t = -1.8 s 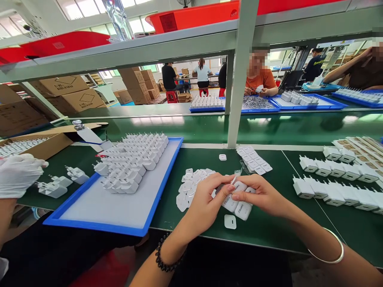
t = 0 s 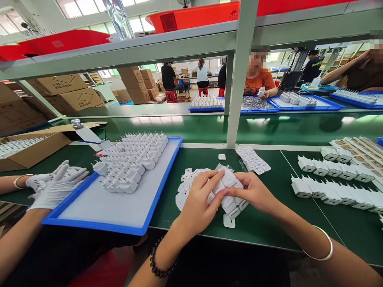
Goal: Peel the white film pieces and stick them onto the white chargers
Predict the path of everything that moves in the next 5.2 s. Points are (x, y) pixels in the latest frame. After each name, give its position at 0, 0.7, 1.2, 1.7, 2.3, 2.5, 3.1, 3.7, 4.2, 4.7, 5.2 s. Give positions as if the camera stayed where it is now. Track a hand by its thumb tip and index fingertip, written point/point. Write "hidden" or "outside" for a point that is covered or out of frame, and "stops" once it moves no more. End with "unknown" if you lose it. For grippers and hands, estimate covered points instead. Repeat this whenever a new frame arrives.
clear sheet of white film pieces: (231, 194) (229, 198) (223, 192) (232, 193) (235, 191) (239, 190) (240, 188) (239, 188) (237, 186) (240, 189) (239, 191)
left hand: (224, 190)/(227, 172) (223, 183)/(229, 181) (202, 163)/(200, 176) (202, 172)/(207, 165) (218, 179)/(225, 167) (223, 175)/(229, 164) (227, 175)/(232, 161) (230, 180)/(231, 165) (229, 181)/(231, 166) (227, 177)/(238, 163) (229, 179)/(234, 165)
right hand: (224, 190)/(226, 193) (222, 196)/(225, 197) (220, 192)/(223, 193) (222, 189)/(223, 191) (229, 181)/(222, 180) (233, 177)/(225, 177) (233, 175)/(226, 175) (232, 177)/(224, 178) (232, 177)/(229, 183) (234, 176)/(231, 180) (233, 178)/(233, 185)

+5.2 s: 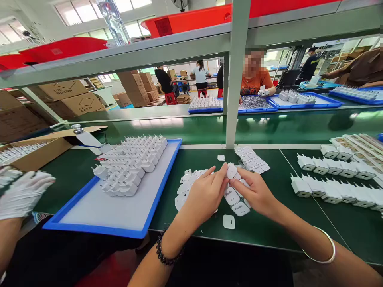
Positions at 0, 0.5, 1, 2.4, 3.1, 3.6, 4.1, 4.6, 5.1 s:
clear sheet of white film pieces: (237, 192) (237, 190) (236, 190) (273, 155) (241, 177) (245, 164) (250, 167) (243, 178) (245, 173)
left hand: (226, 181)/(232, 166) (227, 182)/(229, 174) (224, 182)/(229, 182) (214, 187)/(218, 175) (236, 178)/(237, 167) (207, 156)/(205, 134) (245, 174)/(248, 156) (234, 165)/(237, 172) (199, 148)/(205, 154)
right hand: (230, 179)/(231, 187) (231, 185)/(239, 193) (227, 179)/(235, 190) (271, 143)/(280, 152) (240, 166)/(240, 173) (246, 173)/(241, 163) (242, 172)/(240, 171) (238, 178)/(236, 179) (244, 176)/(243, 176)

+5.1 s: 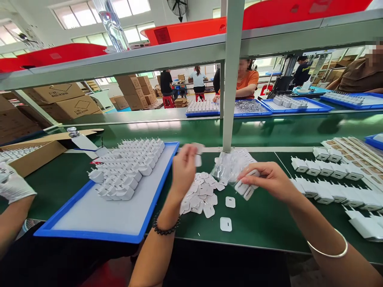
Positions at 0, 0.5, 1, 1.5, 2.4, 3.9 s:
clear sheet of white film pieces: (241, 175) (239, 167) (246, 170) (243, 180) (249, 169) (256, 154)
left hand: (196, 152)/(202, 158) (204, 171)/(207, 166) (243, 182)/(244, 165) (242, 167)/(236, 181) (200, 177)/(203, 172) (210, 180)/(215, 167)
right hand: (240, 178)/(239, 179) (239, 175)/(235, 158) (238, 176)/(237, 177) (241, 182)/(240, 182) (256, 155)/(247, 159) (267, 147)/(262, 148)

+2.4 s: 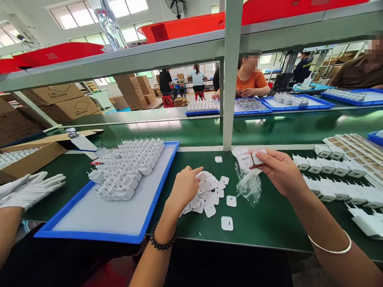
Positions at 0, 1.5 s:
clear sheet of white film pieces: (250, 167) (257, 152)
left hand: (200, 176)/(204, 171) (210, 179)/(215, 165)
right hand: (257, 153)/(248, 157) (269, 145)/(263, 146)

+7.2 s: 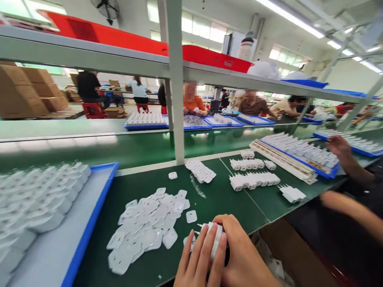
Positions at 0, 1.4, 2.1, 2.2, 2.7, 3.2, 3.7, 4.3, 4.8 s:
pair of white chargers: (211, 239) (149, 280) outside outside outside outside outside outside outside
white square film piece: hidden (183, 240) outside outside outside outside outside outside outside
right hand: (215, 251)/(211, 231) (183, 244)/(184, 232) outside outside outside outside outside outside outside

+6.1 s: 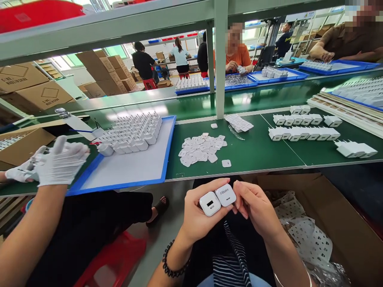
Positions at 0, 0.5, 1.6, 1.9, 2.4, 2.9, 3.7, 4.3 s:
pair of white chargers: (217, 200) (217, 197) (208, 172) (208, 161) (207, 157) (213, 159) (217, 159) (218, 159)
white square film piece: (226, 195) (225, 191) (214, 168) (213, 157) (211, 153) (217, 154) (222, 154) (223, 153)
white square film piece: (226, 163) (226, 163) (223, 157) (222, 149) (228, 146) (220, 158) (216, 163) (217, 163)
left hand: (232, 206)/(229, 182) (232, 203)/(228, 181) (218, 176)/(214, 163) (219, 161)/(214, 151) (213, 157)/(209, 146) (218, 160)/(214, 147) (220, 162)/(218, 147) (220, 161)/(219, 146)
right hand: (235, 181)/(238, 208) (219, 190)/(240, 201) (223, 159)/(224, 158) (223, 150)/(222, 154) (230, 142)/(231, 148) (222, 154)/(222, 158) (217, 159)/(226, 166) (219, 159)/(226, 166)

